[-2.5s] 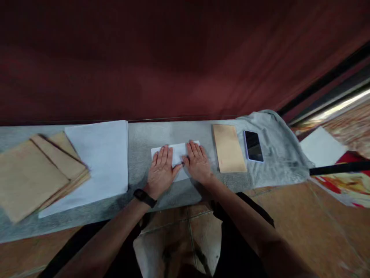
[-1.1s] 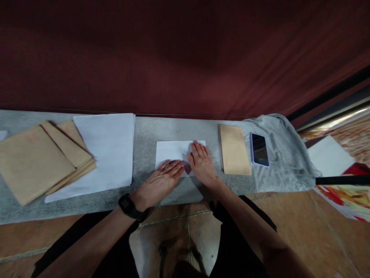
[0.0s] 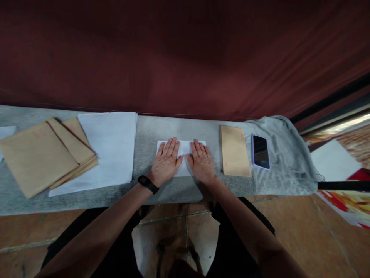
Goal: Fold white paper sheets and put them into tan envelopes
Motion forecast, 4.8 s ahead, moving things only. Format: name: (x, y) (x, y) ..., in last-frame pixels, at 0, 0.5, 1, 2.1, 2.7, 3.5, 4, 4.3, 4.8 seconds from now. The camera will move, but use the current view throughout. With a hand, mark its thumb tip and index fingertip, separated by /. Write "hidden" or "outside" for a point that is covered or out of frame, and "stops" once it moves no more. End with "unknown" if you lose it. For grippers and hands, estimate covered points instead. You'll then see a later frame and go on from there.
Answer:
right hand: (188, 156)/(192, 144) (192, 157)/(199, 143) (191, 159)/(196, 145) (186, 165)/(188, 151) (185, 163)/(189, 150) (194, 163)/(202, 153) (178, 163)/(182, 151) (193, 157)/(202, 147) (184, 160)/(188, 148)

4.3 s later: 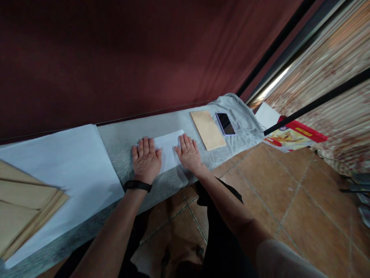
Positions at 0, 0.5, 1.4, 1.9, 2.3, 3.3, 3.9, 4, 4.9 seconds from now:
left hand: (158, 150)/(150, 139) (166, 159)/(163, 146) (162, 157)/(159, 144) (162, 158)/(157, 144) (174, 164)/(167, 150) (169, 159)/(168, 146) (157, 154)/(149, 141) (158, 154)/(149, 141) (173, 163)/(172, 149)
right hand: (176, 147)/(181, 136) (169, 153)/(169, 142) (164, 154)/(164, 142) (183, 146)/(186, 136) (186, 145)/(189, 139) (169, 157)/(170, 146) (178, 150)/(185, 138) (180, 149)/(187, 138) (176, 154)/(180, 142)

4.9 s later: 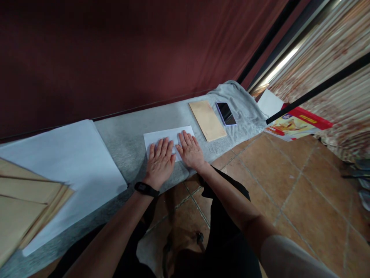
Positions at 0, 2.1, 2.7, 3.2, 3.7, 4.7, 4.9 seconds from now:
folded white paper sheet: (170, 147) (172, 146) (172, 145) (167, 147) (167, 148) (162, 149) (157, 150)
left hand: (174, 156)/(173, 142) (157, 151)/(157, 141) (158, 151)/(159, 140) (145, 149)/(141, 133) (173, 150)/(169, 138) (140, 155)/(144, 145) (131, 159)/(137, 147)
right hand: (177, 147)/(180, 134) (170, 158)/(173, 143) (169, 163)/(168, 149) (168, 154)/(171, 142) (172, 153)/(171, 140) (171, 141)/(171, 131) (162, 147)/(161, 135)

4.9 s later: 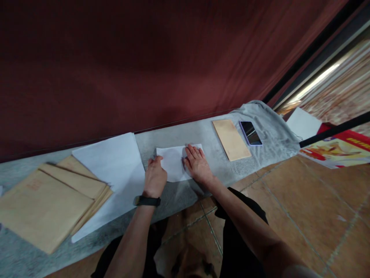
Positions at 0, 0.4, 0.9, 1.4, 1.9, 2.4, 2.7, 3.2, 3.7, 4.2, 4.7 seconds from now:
left hand: (158, 169)/(164, 158) (157, 168)/(162, 158) (160, 168)/(164, 157) (167, 163)/(164, 155) (189, 159)/(183, 150) (190, 160)/(185, 150) (185, 159)/(179, 149) (180, 160)/(172, 148) (183, 157)/(176, 146) (178, 158)/(169, 147) (187, 162)/(184, 149)
right hand: (185, 160)/(185, 150) (186, 159)/(186, 149) (184, 161)/(183, 150) (186, 159)/(185, 149) (190, 159)/(185, 149) (190, 159)/(186, 149) (190, 158)/(189, 147) (194, 155)/(196, 144) (189, 158)/(189, 146) (194, 153)/(199, 142) (187, 158)/(186, 147)

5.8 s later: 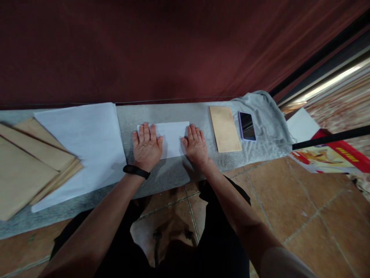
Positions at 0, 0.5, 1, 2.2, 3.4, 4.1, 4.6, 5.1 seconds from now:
folded white paper sheet: (165, 141) (165, 141) (165, 141) (165, 141) (165, 142) (176, 135) (173, 146) (175, 142)
left hand: (162, 139)/(154, 126) (167, 141)/(163, 128) (162, 139)/(155, 126) (160, 150)/(150, 136) (158, 145)/(146, 129) (146, 132)/(144, 121) (160, 151)/(160, 147) (162, 150)/(163, 142)
right hand: (183, 139)/(187, 127) (174, 145)/(177, 132) (180, 141)/(185, 129) (178, 146)/(182, 133) (172, 151)/(174, 138) (178, 147)/(171, 140) (189, 146)/(184, 145) (190, 150)/(190, 141)

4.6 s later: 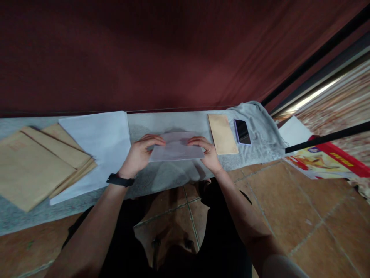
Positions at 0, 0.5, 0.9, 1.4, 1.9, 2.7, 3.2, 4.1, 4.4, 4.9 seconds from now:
left hand: (165, 150)/(165, 147) (166, 151)/(166, 145) (166, 151)/(163, 135) (173, 156)/(175, 143) (174, 157)/(167, 143) (185, 159)/(185, 146) (175, 150)/(171, 139) (174, 151)/(168, 138) (178, 154)/(175, 141) (194, 173)/(194, 159)
right hand: (191, 147)/(186, 146) (191, 152)/(191, 144) (191, 151)/(196, 137) (175, 156)/(173, 145) (183, 154)/(185, 142) (187, 154)/(190, 142) (190, 150)/(194, 139) (184, 150)/(187, 138) (189, 149)/(191, 138) (193, 148)/(191, 139)

